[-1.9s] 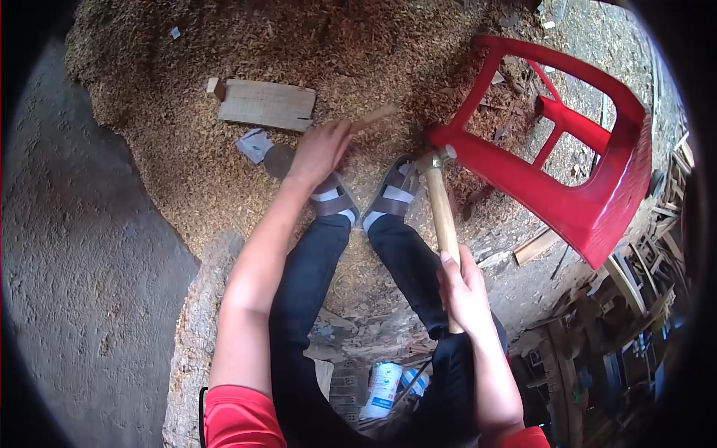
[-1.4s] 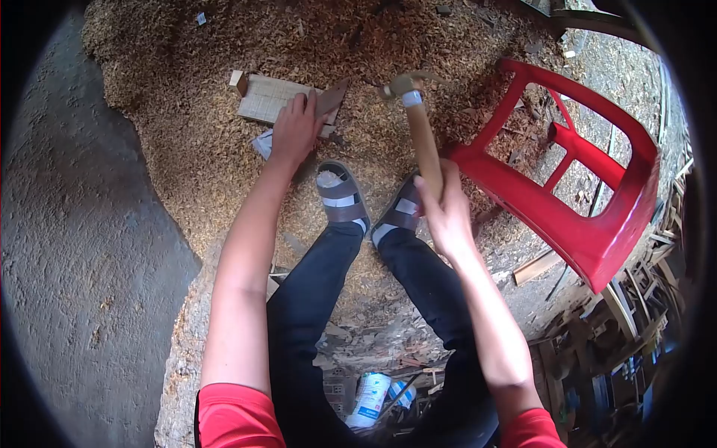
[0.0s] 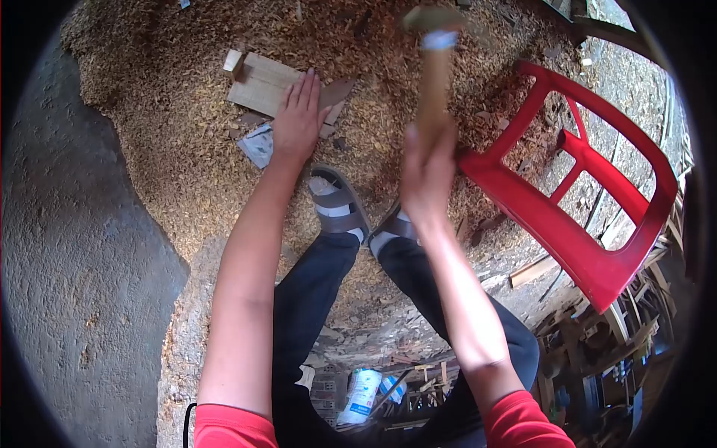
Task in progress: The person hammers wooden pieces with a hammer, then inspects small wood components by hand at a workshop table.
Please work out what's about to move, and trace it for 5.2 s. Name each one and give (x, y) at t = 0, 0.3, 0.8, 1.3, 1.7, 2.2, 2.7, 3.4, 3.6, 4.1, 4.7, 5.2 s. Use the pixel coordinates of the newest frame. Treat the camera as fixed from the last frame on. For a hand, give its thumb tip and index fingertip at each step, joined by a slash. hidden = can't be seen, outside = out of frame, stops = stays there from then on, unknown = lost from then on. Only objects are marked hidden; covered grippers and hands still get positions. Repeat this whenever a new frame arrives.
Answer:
claw hammer with pale wooden handle: (434, 90) (369, 129) (475, 184) (478, 192) (450, 190) (430, 207) (420, 216) (417, 211) (416, 209) (414, 204) (464, 310) (470, 292)
flat reddish-brown wood slat: (325, 99) (323, 102) (333, 126) (371, 134) (379, 147) (366, 156) (370, 167) stops
left hand: (329, 106)/(317, 76) (327, 110)/(320, 79) (338, 148)/(331, 122) (372, 149)/(384, 119) (372, 161)/(392, 134) (370, 169)/(392, 144) (396, 195)/(396, 174) (422, 223)/(430, 234) (420, 222)/(429, 231) (420, 221)/(428, 227) (484, 322)/(469, 326) (469, 292)/(453, 296)
right hand: (415, 132)/(444, 115) (379, 147)/(399, 128) (456, 221)/(472, 200) (468, 223)/(479, 207) (443, 219)/(459, 202) (425, 242)/(440, 225) (415, 252)/(428, 237) (410, 248)/(422, 240) (405, 244)/(423, 235) (412, 243)/(428, 231) (447, 338)/(437, 330) (460, 298)/(450, 302)

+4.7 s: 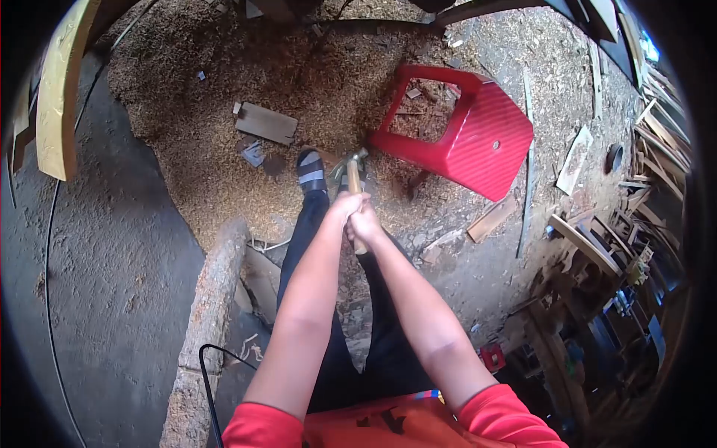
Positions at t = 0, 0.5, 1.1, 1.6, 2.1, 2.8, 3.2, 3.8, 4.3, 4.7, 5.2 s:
claw hammer with pale wooden handle: (355, 193) (366, 192) (372, 201) (385, 218) (384, 227) (372, 190) (376, 193) (405, 250) (629, 207) hidden hidden
flat reddish-brown wood slat: (324, 156) (324, 156) (324, 156) (324, 156) (324, 156) (323, 157) (327, 162) (298, 259) (260, 429) (520, 143) outside
left hand: (369, 198)/(366, 206) (362, 190)/(359, 198) (345, 204)/(342, 208) (347, 179)/(347, 182) (353, 185)/(354, 187) (322, 154)/(322, 144) (325, 157)/(323, 156) (294, 304)/(281, 283) outside unknown
right hand: (347, 205)/(348, 210) (360, 195)/(358, 201) (366, 204)/(366, 209) (384, 224)/(378, 229) (385, 234)/(378, 238) (369, 194)/(368, 198) (373, 198)/(371, 202) (409, 283)/(414, 270) (606, 325)/(643, 293) unknown

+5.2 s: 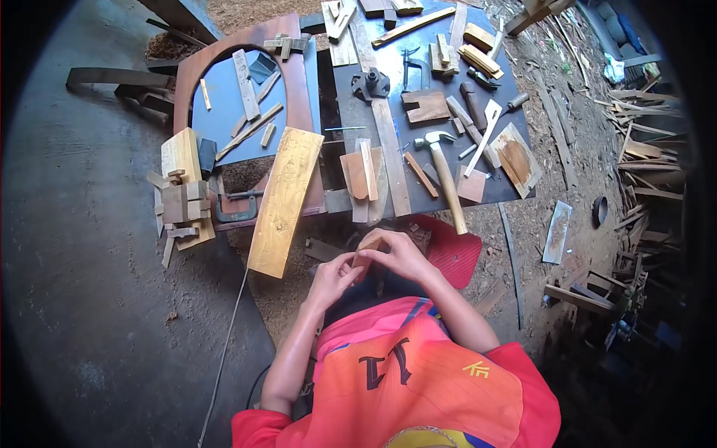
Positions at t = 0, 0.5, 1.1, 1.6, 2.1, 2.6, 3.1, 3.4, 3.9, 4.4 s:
flat reddish-brown wood slat: (365, 249) (338, 266) (465, 227) (429, 210) hidden hidden hidden hidden hidden hidden
narrow light-brown wood strip: (369, 170) (369, 170) (369, 170) (369, 170) (369, 170) (369, 170) (369, 170) (369, 170) (393, 179) (399, 172)
flat grey wood slat: (360, 209) (360, 209) (360, 209) (360, 209) (360, 209) (360, 209) (362, 171) (360, 165) (357, 170) (363, 166)
left hand: (360, 271)/(355, 252) (344, 289)/(332, 271) (457, 153)/(452, 152) (422, 209)/(417, 210) (367, 178)/(347, 171) (368, 173)/(347, 160) (387, 193)/(364, 172) (392, 192)/(375, 171) (374, 191)/(355, 174) (375, 182)/(361, 172)
right hand: (365, 255)/(366, 245) (335, 255)/(338, 244) (479, 206)/(477, 206) (460, 174)/(453, 174) (526, 14)/(519, 23) (391, 145)/(391, 134) (547, 38)/(519, 29) (440, 116)/(440, 119) (390, 163)/(398, 142) (398, 169)/(403, 145)

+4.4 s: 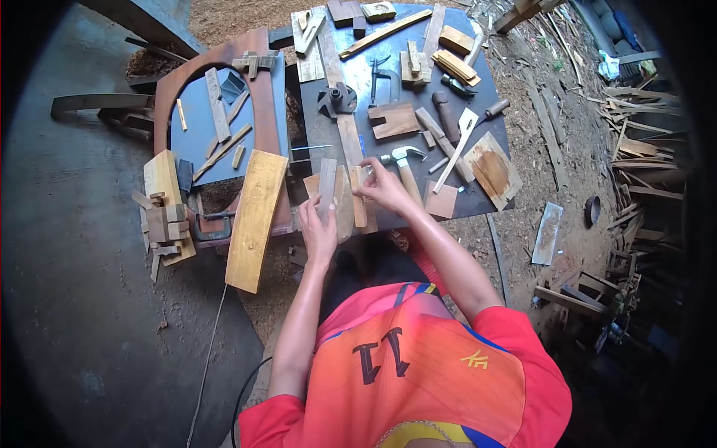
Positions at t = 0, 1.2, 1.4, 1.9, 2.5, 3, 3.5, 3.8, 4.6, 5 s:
narrow light-brown wood strip: (357, 196) (353, 252) (350, 269) (358, 258) (468, 55) hidden hidden hidden hidden hidden
flat grey wood slat: (326, 188) (326, 203) (326, 203) (326, 203) (326, 203) (324, 199) (326, 210) (334, 224) hidden hidden
left hand: (332, 208)/(319, 198) (361, 253)/(355, 241) (325, 248)/(371, 252) (346, 243)/(369, 251) (330, 255)/(340, 254) (334, 226)/(309, 212) (301, 227)/(325, 228) (301, 238)/(330, 238) (316, 224)/(301, 222) (308, 218)/(313, 214)
right hand: (356, 194)/(362, 168) (383, 207)/(353, 202) (381, 208)/(359, 208) (382, 204)/(368, 204) (485, 65)/(475, 66) (360, 188)/(358, 183) (372, 180)/(363, 176) (363, 157)/(345, 170) (434, 78)/(433, 72) (352, 208)/(358, 187)

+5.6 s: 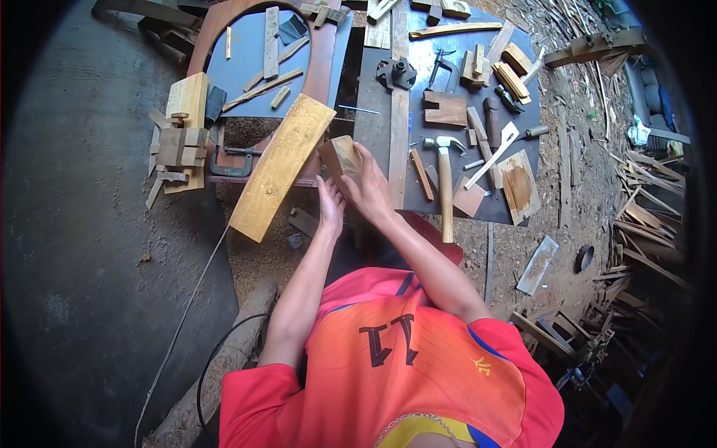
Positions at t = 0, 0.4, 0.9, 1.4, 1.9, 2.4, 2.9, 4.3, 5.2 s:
wide tapered wood block: (343, 165) (362, 181) (383, 218) (539, 145) (501, 98) hidden hidden hidden hidden
notched brown wood block: (445, 110) (445, 110) (445, 110) (445, 110) (445, 110) (445, 110) (445, 110) (463, 94) (423, 93)
left hand: (316, 177)/(338, 172) (310, 182)/(335, 178) (351, 197)/(361, 194) (406, 164)/(414, 178) (365, 163)/(382, 170) (381, 180)/(389, 181) (389, 171)/(395, 173) (386, 122)/(388, 124) (418, 66)/(446, 76)
right hand: (346, 179)/(362, 144) (365, 170)/(383, 157) (378, 205)/(384, 191) (555, 139)/(540, 136) (506, 79)/(496, 81) (517, 63)/(506, 58) (480, 177)/(472, 172) (474, 99)/(461, 87) (495, 127)/(473, 109)

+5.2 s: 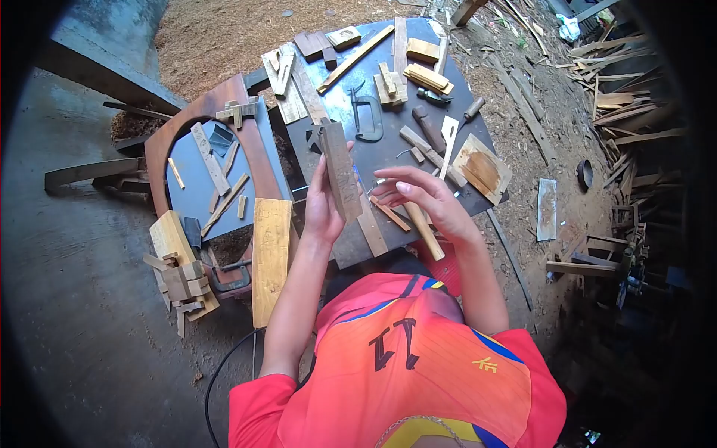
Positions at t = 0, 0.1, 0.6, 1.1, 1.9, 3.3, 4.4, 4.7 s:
notched brown wood block: (339, 171) (352, 173) (438, 172) (416, 184) (349, 215) (390, 209) stops
long grey-brown wood stick: (431, 155) (431, 155) (431, 155) (431, 155) (429, 152) (350, 220) hidden hidden
pale slotted wooden spatula: (447, 151) (447, 151) (447, 151) (447, 151) (447, 151) (447, 151) (449, 128) (421, 99)
left hand: (320, 157)/(349, 146) (331, 155)/(357, 143) (388, 179)/(392, 146) (392, 181)/(384, 164) (340, 218)/(322, 213) (293, 219)/(303, 207) (363, 163)/(370, 162) (383, 141)/(389, 137)
right hand: (402, 185)/(380, 174) (409, 187)/(393, 173) (438, 207)/(431, 168) (414, 186)/(411, 172) (436, 165)/(444, 155) (388, 211)/(395, 220) (444, 163)/(440, 174) (462, 149)/(450, 166)

